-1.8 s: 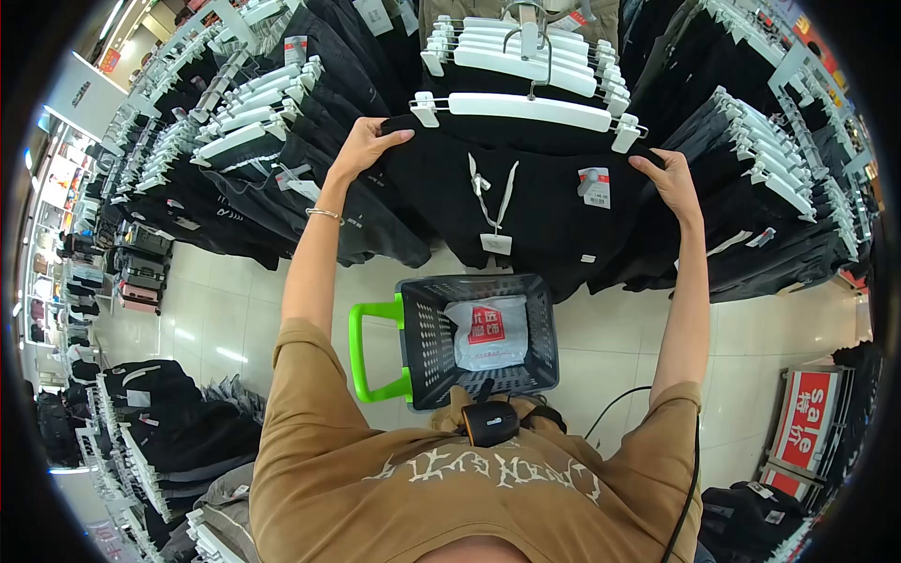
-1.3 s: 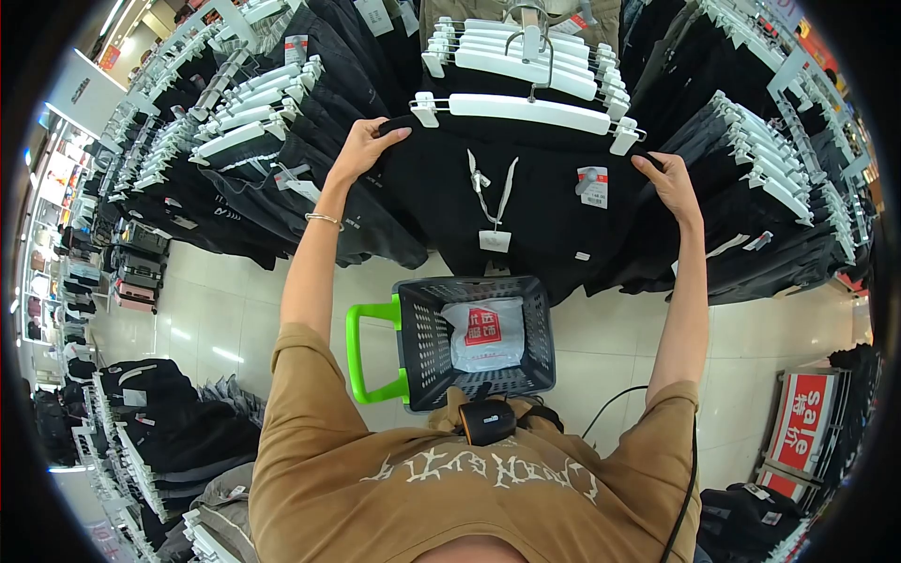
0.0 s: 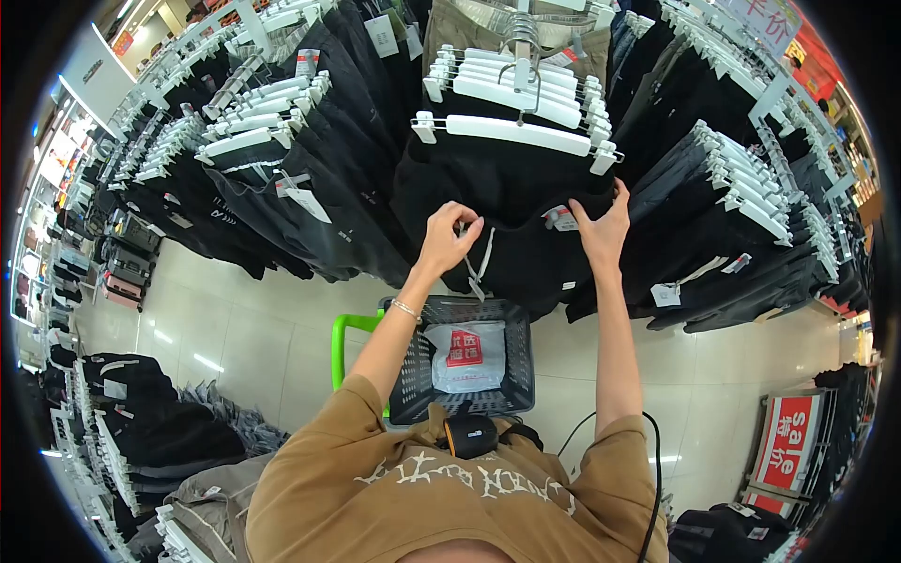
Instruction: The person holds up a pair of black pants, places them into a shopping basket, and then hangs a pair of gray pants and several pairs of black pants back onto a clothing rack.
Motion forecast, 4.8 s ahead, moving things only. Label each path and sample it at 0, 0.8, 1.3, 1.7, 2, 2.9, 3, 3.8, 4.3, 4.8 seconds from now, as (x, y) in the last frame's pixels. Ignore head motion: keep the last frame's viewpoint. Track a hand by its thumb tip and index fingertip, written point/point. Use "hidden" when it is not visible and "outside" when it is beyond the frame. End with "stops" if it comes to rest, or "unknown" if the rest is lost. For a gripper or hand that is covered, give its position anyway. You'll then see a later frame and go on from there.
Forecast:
black pants with white drawstring: (507, 232) (502, 227) (504, 224) (507, 229) (510, 225) (504, 233) (503, 231) (509, 225) (505, 227) (497, 216)
left hand: (477, 221)/(471, 219) (487, 209)/(488, 182) (453, 196)/(456, 180) (445, 200)/(447, 189) (433, 190)/(435, 167) (406, 183)/(386, 169) (408, 175)/(388, 166) (417, 170)/(409, 144) (426, 190)/(409, 155) (389, 211)/(358, 176)
right hand: (575, 200)/(614, 177) (519, 221)/(520, 188) (534, 209)/(531, 185) (572, 217)/(570, 207) (588, 210)/(592, 190) (620, 209)/(638, 200) (617, 208)/(633, 203) (613, 198)/(621, 177) (594, 224)/(613, 183) (610, 261)/(636, 229)

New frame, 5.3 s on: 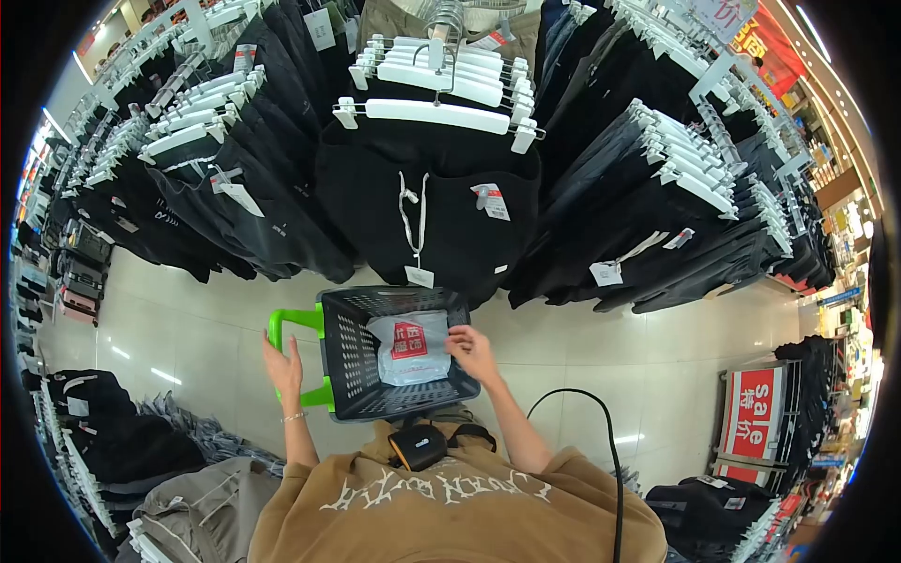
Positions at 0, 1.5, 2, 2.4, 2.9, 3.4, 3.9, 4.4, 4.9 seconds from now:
gray shopping basket with green handle: (398, 352) (343, 361) (328, 363) (299, 358) (255, 346) (228, 331) (216, 316) stops
left hand: (295, 338)/(268, 329) (243, 391)/(257, 392) (234, 362)/(260, 361) (223, 349)/(248, 370) (195, 332)/(208, 355) (177, 312)/(185, 331) (164, 303)/(174, 322) stops
right hand: (450, 343)/(452, 329) (267, 344)/(274, 344) (246, 345)/(258, 343) (230, 328)/(238, 330) (207, 312)/(212, 315) (182, 295)/(189, 299) (170, 292)/(175, 294) (166, 290)/(176, 297) (166, 292)/(176, 306)

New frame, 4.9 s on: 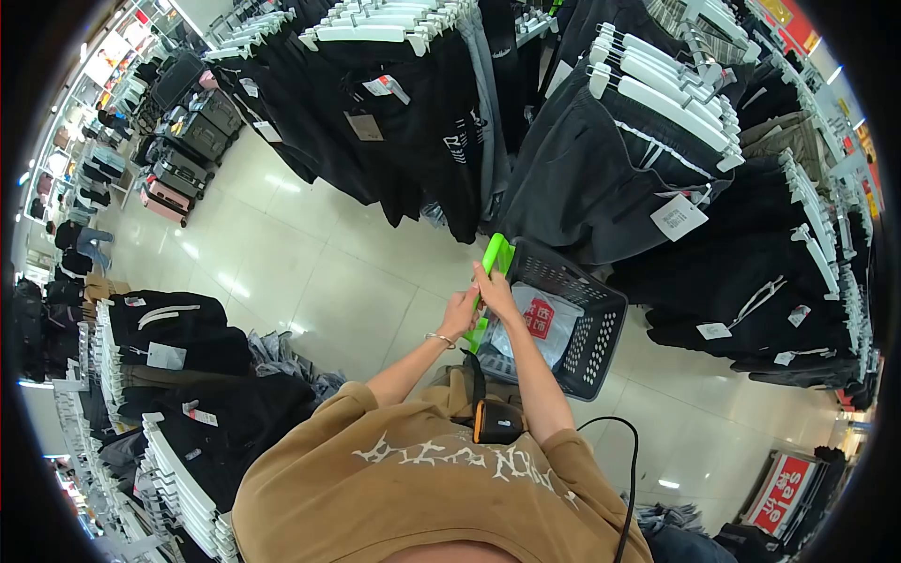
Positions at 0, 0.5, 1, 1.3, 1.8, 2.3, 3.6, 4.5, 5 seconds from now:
left hand: (473, 280)/(478, 308) (474, 281)/(478, 305) (474, 280)/(478, 299) (476, 285)/(472, 289) (482, 290)/(469, 268) (587, 130)/(557, 112) (569, 84)/(568, 81) (582, 93)/(577, 98) (582, 94)/(581, 100)
right hand: (476, 261)/(475, 281) (475, 263)/(474, 283) (553, 257)/(546, 260) (578, 267)/(575, 265) (670, 267)/(671, 265) (719, 179)/(732, 185) (723, 191)/(716, 187) (727, 193)/(719, 196) (731, 193)/(723, 196)

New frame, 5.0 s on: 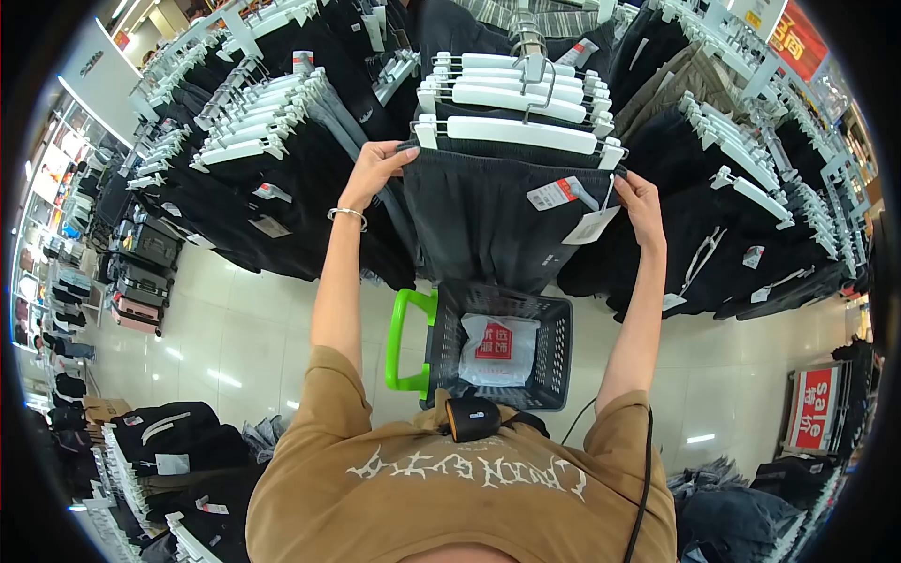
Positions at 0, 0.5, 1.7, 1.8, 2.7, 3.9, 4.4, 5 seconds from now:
left hand: (416, 148)/(421, 152) (431, 158)/(428, 164) (438, 162)/(433, 160) (440, 160)/(431, 148) (454, 158)/(415, 141) (411, 295)/(381, 274) (420, 315)/(395, 293) (417, 316)/(394, 293)
right hand: (614, 177)/(608, 183) (612, 166)/(607, 158) (597, 160)/(613, 146) (597, 156)/(616, 142) (592, 171)/(615, 156) (600, 217)/(611, 205) (588, 250)/(602, 240) (597, 261)/(609, 250)

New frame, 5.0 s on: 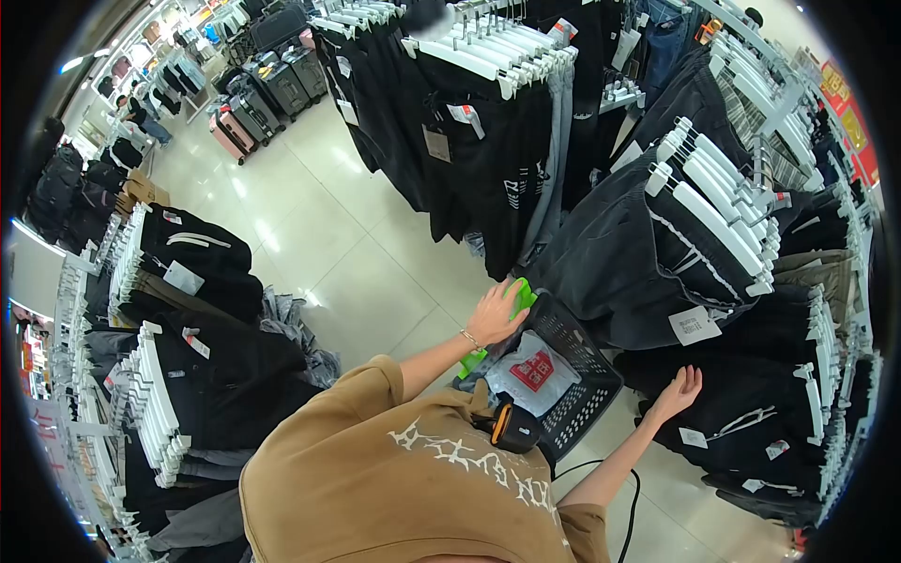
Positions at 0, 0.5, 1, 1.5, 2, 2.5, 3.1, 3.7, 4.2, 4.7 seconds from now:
black pants with white drawstring: (725, 401) (725, 401) (725, 401) (735, 401) (727, 402) (738, 412) (752, 425) (758, 434) (764, 441) (761, 431)
left hand: (526, 312)/(519, 280) (527, 311)/(525, 284) (521, 306)/(515, 281) (605, 388)/(600, 374) (687, 414)/(685, 408) (746, 440)/(749, 431) (773, 400)/(773, 395) (762, 410)/(779, 394) (774, 383)/(781, 359) (781, 370)/(779, 355)
right hand: (685, 369)/(697, 367) (691, 413)/(692, 410) (732, 459)/(730, 455) (785, 421)/(768, 428) (759, 449)/(756, 446) (772, 467)/(778, 460) (799, 453)/(800, 448) (789, 461)/(795, 450) (800, 456)/(810, 445) (799, 439)/(803, 430)

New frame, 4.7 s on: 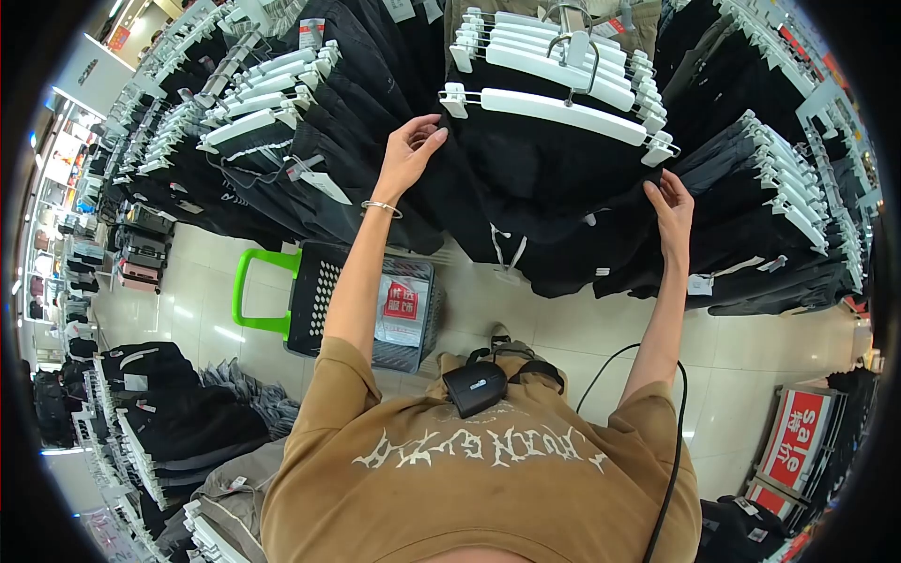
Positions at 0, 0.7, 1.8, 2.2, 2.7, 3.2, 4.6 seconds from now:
black pants with white drawstring: (538, 214) (543, 211) (546, 204) (553, 193) (555, 202) stops
left hand: (444, 130)/(441, 119) (450, 129)/(442, 119) (467, 197)/(484, 161) (461, 154)/(440, 151) (448, 173)/(435, 142) (425, 204)/(425, 208) (318, 411)/(337, 411)
right hand: (645, 182)/(651, 168) (642, 182)/(652, 163) (567, 215)/(572, 209) (600, 171)/(610, 183) (595, 194)/(607, 185) (606, 257)/(606, 269) (380, 340)/(401, 348)

